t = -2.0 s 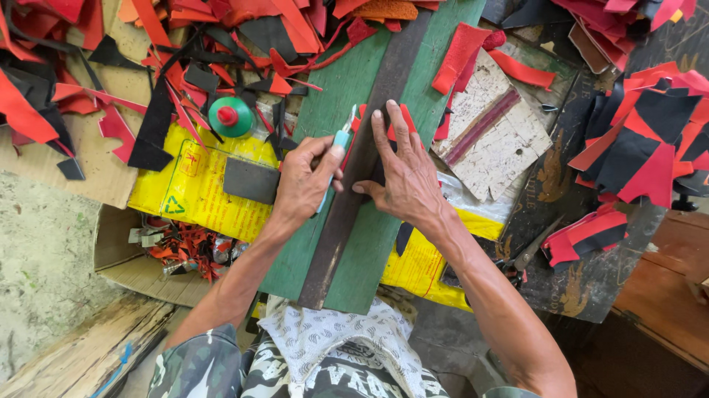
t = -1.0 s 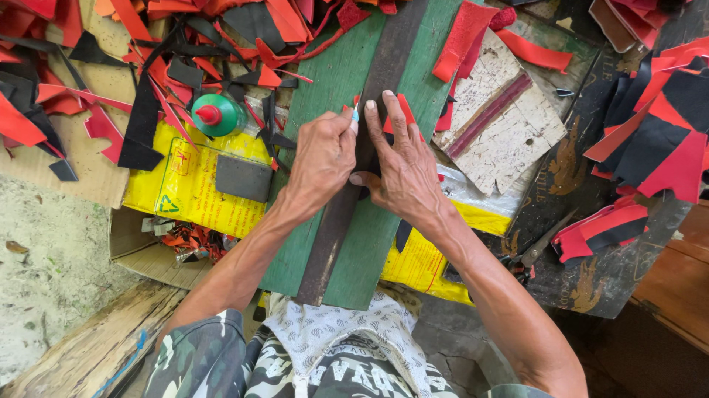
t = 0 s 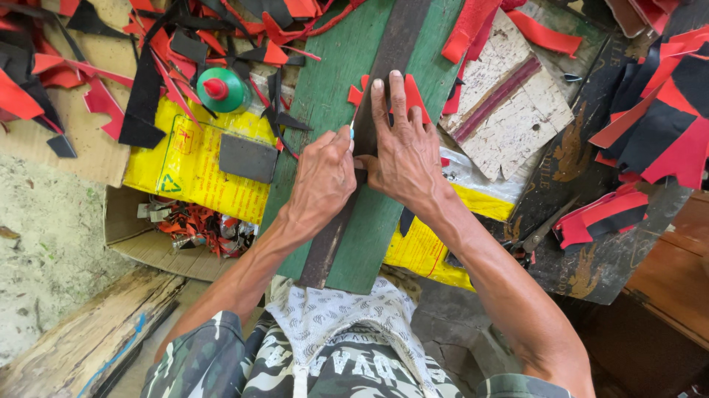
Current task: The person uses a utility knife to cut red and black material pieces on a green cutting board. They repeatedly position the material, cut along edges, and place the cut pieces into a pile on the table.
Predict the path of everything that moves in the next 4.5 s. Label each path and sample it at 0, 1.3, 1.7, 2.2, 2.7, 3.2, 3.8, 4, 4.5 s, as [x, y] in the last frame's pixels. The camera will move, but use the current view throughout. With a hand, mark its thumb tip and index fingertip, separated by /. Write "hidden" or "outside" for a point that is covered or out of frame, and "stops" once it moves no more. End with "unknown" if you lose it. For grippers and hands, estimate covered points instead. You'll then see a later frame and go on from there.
light blue utility knife: [351, 135] [359, 99] [359, 103] [346, 147] [332, 190] [360, 96] [360, 106] [357, 114] [337, 177]
left hand: [350, 144]/[352, 136] [357, 104]/[356, 104] [356, 113]/[358, 108] [346, 154]/[347, 142] [328, 203]/[328, 183] [360, 98]/[360, 91] [359, 113]/[360, 104] [354, 131]/[355, 119] [332, 190]/[334, 173]

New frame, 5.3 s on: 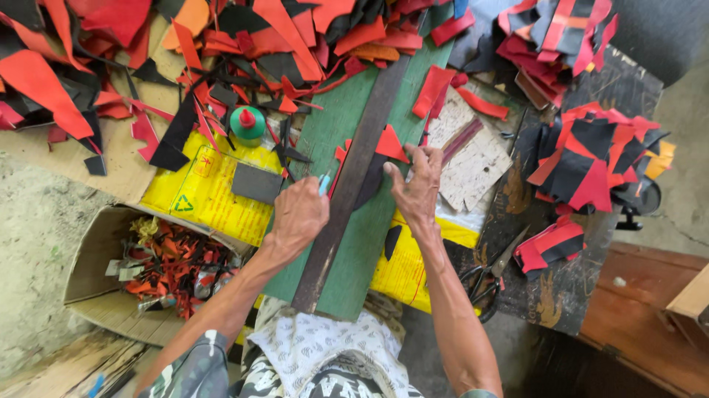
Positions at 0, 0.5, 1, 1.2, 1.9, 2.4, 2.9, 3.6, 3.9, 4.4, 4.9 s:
light blue utility knife: [323, 186] [318, 192] [296, 221] [291, 222] [298, 230] [315, 249] [319, 251] [301, 236] [302, 234] [299, 251] [260, 261]
long dark metal ruler: [352, 177] [352, 177] [352, 177] [352, 177] [352, 177] [352, 177] [352, 177] [352, 177] [352, 177] [351, 163] [326, 156]
orange-red and black leather piece: [381, 160] [381, 160] [448, 141] [553, 159] [595, 151] [587, 155] stops
crimson and black leather piece: hidden outside outside outside outside outside outside [416, 147] [391, 163] [392, 169] [391, 177]
left hand: [322, 191]/[314, 193] [331, 193]/[317, 194] [312, 220]/[299, 213] [306, 221]/[295, 212] [315, 237]/[298, 219] [333, 251]/[315, 236] [334, 250]/[320, 235] [319, 235]/[310, 224] [321, 232]/[307, 218] [319, 265]/[294, 242] [291, 273]/[257, 246]
right hand: [389, 167]/[408, 146] [402, 144]/[413, 138] [463, 148]/[473, 146] [581, 157]/[594, 157] [529, 180]/[534, 150] [442, 69]/[443, 56] outside [443, 206]/[438, 213] [423, 227]/[427, 224] [418, 193]/[425, 194] [406, 204]/[417, 191]

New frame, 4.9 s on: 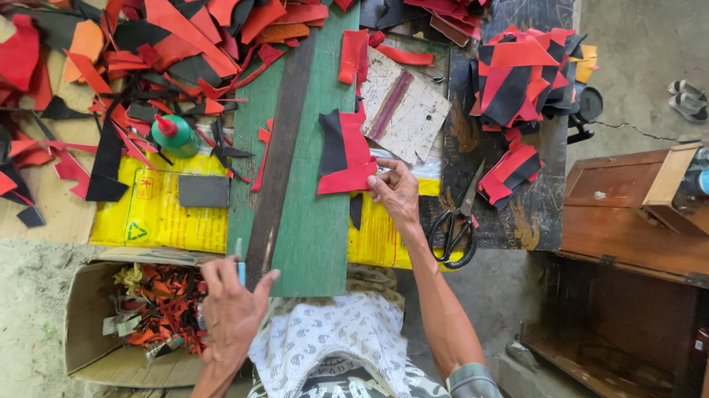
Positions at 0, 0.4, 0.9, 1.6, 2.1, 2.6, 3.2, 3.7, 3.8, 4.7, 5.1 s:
light blue utility knife: [240, 271] [240, 263] [233, 253] [235, 252] [238, 257] [241, 264] [240, 259] [224, 259] stops
long dark metal ruler: [279, 153] [272, 153] [269, 147] [269, 142] [270, 142] [273, 149] [277, 152] [271, 162] stops
crimson and black leather piece: [346, 154] [338, 160] [340, 161] [340, 161] [340, 161] [340, 161] [340, 161] [340, 160] [359, 148] [417, 133] [417, 134]
left hand: [275, 273]/[234, 257] [266, 260]/[235, 245] [260, 247]/[234, 240] [263, 248]/[234, 237] [262, 255]/[232, 247] [266, 263]/[235, 255] [269, 263]/[235, 254] [256, 257]/[237, 249] stops
right hand: [370, 176]/[377, 161] [355, 190]/[363, 173] [406, 164]/[420, 147] [399, 156]/[425, 129] [351, 177]/[373, 153] [357, 164]/[378, 138] [372, 178]/[376, 164] [349, 165]/[351, 156] [375, 159]/[374, 152] [430, 142]/[440, 130] [434, 141]/[438, 131]

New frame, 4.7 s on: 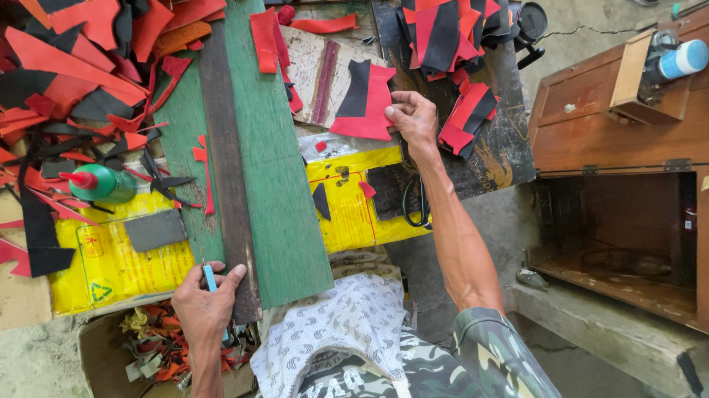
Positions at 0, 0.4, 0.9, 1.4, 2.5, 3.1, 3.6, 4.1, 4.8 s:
right hand: [383, 105]/[389, 90] [386, 103]/[388, 91] [385, 103]/[387, 96] [383, 107]/[387, 97] [381, 148]/[384, 114] [377, 152]/[380, 112] [378, 152]/[381, 114] [379, 153]/[379, 116] [385, 129]/[384, 119]

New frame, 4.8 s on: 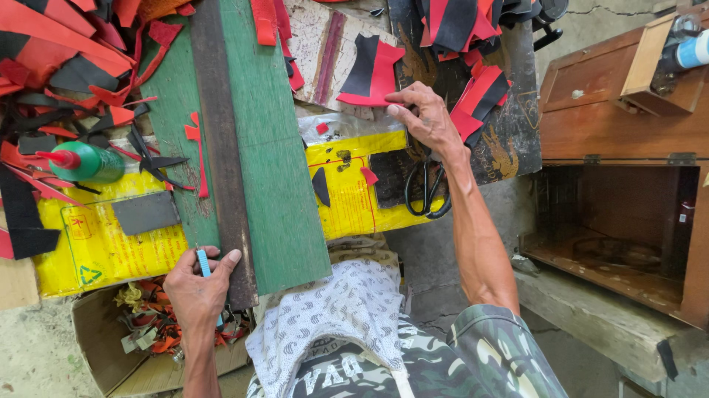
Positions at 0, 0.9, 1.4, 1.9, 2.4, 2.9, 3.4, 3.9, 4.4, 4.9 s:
light blue utility knife: [204, 265] [204, 264] [204, 264] [212, 262] [196, 267] [243, 255] [262, 247] stops
long dark metal ruler: [222, 147] [222, 146] [223, 147] [226, 147] [220, 160] [254, 147] [264, 139] [265, 143] stops
crimson and black leather piece: [371, 73] [370, 75] [370, 77] [371, 75] [293, 123] [292, 135] [280, 114] [279, 117] [281, 119] [284, 120]
left hand: [235, 253]/[216, 251] [235, 252]/[215, 251] [235, 253]/[216, 252] [239, 253]/[221, 251] [215, 258]/[220, 256] [259, 243]/[265, 249] [276, 234]/[272, 253] [275, 236]/[269, 252] [272, 233]/[270, 246] [278, 235]/[273, 251]
right hand: [389, 110]/[389, 99] [386, 122]/[387, 96] [382, 128]/[386, 95] [376, 123]/[376, 94] [329, 158]/[316, 142] [310, 153]/[322, 110] [295, 115]/[298, 101] [293, 119]/[298, 102] [295, 124]/[299, 106] [299, 126]/[303, 107]

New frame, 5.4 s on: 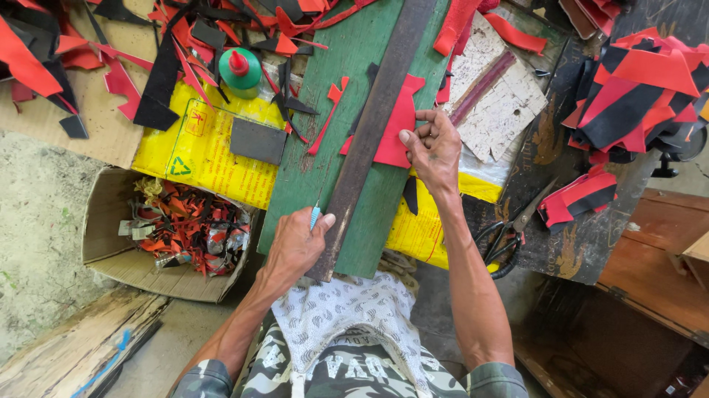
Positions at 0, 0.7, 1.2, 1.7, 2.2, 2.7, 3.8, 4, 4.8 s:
light blue utility knife: [315, 218] [316, 217] [315, 217] [315, 220] [281, 210] [343, 122] [359, 102] [359, 103] [345, 145]
left hand: [332, 216]/[315, 230] [333, 218]/[314, 231] [331, 217]/[313, 229] [331, 221]/[314, 234] [304, 204]/[291, 208] [350, 120]/[355, 106] [362, 100]/[356, 116] [362, 102]/[355, 116] [347, 146]/[343, 152]
right hand: [402, 131]/[414, 116] [403, 132]/[416, 116] [398, 134]/[416, 91] [361, 161]/[386, 85] [358, 163]/[386, 86] [365, 164]/[380, 89] [353, 171]/[374, 93] [355, 170]/[375, 94] [355, 166]/[380, 88]

